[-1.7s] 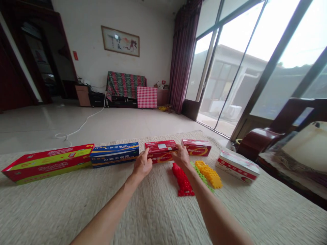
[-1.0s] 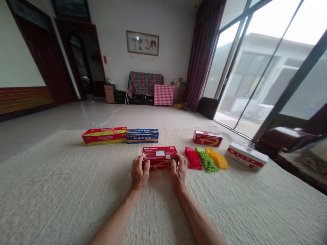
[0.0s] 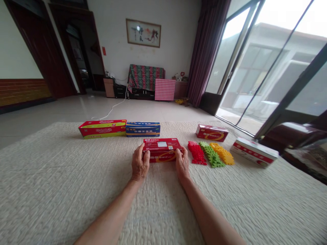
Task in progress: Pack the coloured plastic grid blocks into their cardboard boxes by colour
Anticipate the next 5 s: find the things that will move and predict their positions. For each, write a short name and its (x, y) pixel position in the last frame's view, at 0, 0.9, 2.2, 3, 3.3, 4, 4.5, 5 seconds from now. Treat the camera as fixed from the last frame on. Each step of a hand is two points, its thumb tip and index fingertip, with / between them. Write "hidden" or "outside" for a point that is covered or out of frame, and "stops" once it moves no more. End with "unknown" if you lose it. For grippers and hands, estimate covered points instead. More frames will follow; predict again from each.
red cardboard box with white label: (162, 150) (160, 148) (165, 152) (166, 154) (166, 153) (165, 153) (166, 152) (169, 149)
left hand: (147, 152)/(145, 144) (146, 154)/(141, 141) (149, 159)/(145, 144) (153, 157)/(148, 146) (151, 157)/(147, 146) (148, 158)/(144, 146) (150, 157)/(147, 144) (154, 153)/(150, 141)

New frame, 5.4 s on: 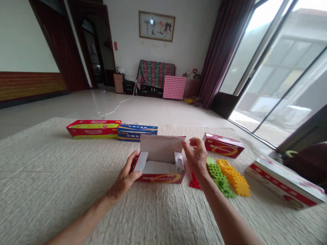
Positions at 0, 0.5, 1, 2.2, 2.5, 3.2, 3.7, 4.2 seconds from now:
red triangular grid block: (200, 186) (200, 186) (200, 186) (200, 186) (200, 186) (198, 184) (199, 193) (204, 206)
left hand: (140, 169)/(138, 151) (149, 163)/(154, 149) (140, 155)/(152, 150) (145, 158)/(154, 152) stops
right hand: (184, 142)/(187, 141) (172, 158)/(175, 145) (187, 155)/(183, 146) (187, 161)/(181, 151) (204, 164)/(200, 162) (203, 184)/(200, 179) (205, 193)/(202, 194) (208, 193)/(201, 190)

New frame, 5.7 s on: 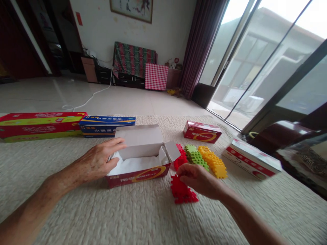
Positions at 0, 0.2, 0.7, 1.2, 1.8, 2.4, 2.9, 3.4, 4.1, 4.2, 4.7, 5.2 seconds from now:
red triangular grid block: (178, 186) (178, 183) (183, 194) stops
solid red square block: (180, 163) (180, 163) (178, 175) (178, 181) (177, 181) (177, 181) (177, 182) (177, 181) (180, 183) (182, 183) (205, 149) (138, 159)
right hand: (183, 178)/(179, 179) (182, 175)/(179, 177) (180, 184)/(180, 178) (179, 189)/(179, 179) (177, 188)/(178, 179) (177, 189)/(178, 178) (177, 191)/(177, 178) (179, 192)/(179, 179) (183, 195)/(178, 178) (185, 196)/(179, 178) (203, 159)/(199, 141) (137, 170)/(134, 153)

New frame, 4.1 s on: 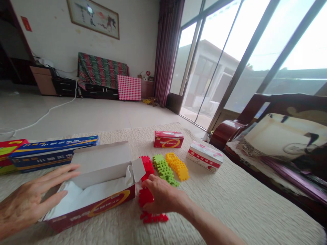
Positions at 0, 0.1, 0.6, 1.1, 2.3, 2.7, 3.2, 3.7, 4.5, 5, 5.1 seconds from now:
solid red square block: (146, 197) (147, 197) (159, 159) (93, 185) (84, 200) stops
red square block with hole: hidden hidden hidden hidden hidden hidden (151, 175) (150, 177) (148, 192) (123, 173) (116, 178)
left hand: (65, 188)/(80, 173) (65, 187)/(80, 173) (64, 189)/(80, 174) (60, 190)/(82, 173) (60, 190)/(83, 175) (64, 188)/(81, 173) (63, 190)/(80, 173) (63, 190)/(80, 173) (62, 190)/(82, 174) (59, 190)/(83, 174) (58, 191)/(83, 175)
right hand: (147, 210)/(143, 193) (148, 210)/(144, 192) (156, 169)/(153, 153) (88, 199)/(87, 180) (111, 164)/(112, 163) (154, 183)/(153, 186) (150, 182)/(147, 173) (152, 174)/(151, 177) (148, 198)/(145, 193) (120, 185)/(119, 174) (112, 189)/(111, 181)

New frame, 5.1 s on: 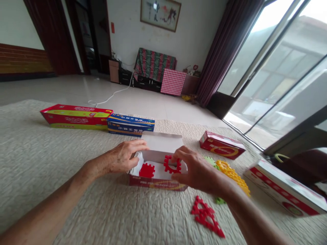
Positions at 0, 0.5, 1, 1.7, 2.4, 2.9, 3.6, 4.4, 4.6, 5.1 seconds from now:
red square block with hole: (173, 165) (169, 174) stops
red square block with hole: hidden hidden (200, 170) (201, 173) (196, 190) (196, 191) (212, 166) (150, 171) stops
left hand: (135, 155)/(150, 150) (138, 157)/(143, 161) (137, 159)/(139, 160) (136, 157)/(141, 159) (137, 158)/(139, 159) (138, 158)/(140, 159) stops
right hand: (176, 174)/(175, 166) (197, 160)/(196, 156) (205, 170)/(203, 169) (201, 171)/(201, 173) (203, 182)/(199, 181) (199, 195)/(194, 190) (209, 172)/(206, 158) (158, 164)/(157, 173) (154, 165)/(154, 174) (169, 157)/(164, 162)

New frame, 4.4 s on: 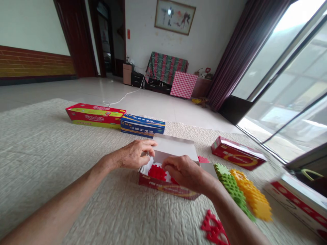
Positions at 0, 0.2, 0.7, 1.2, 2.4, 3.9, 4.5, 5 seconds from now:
red square block with cut-out character: hidden hidden hidden (211, 172) (204, 193) (179, 178) stops
red openwork grid block: hidden hidden hidden hidden hidden (213, 172) (210, 172) (211, 189)
right hand: (169, 166)/(168, 176) (165, 167)/(165, 176) (181, 160)/(175, 165) (217, 179)/(213, 174) (207, 198)/(200, 186) (224, 171)/(218, 166) (214, 169)/(210, 169) (214, 181)/(211, 182)

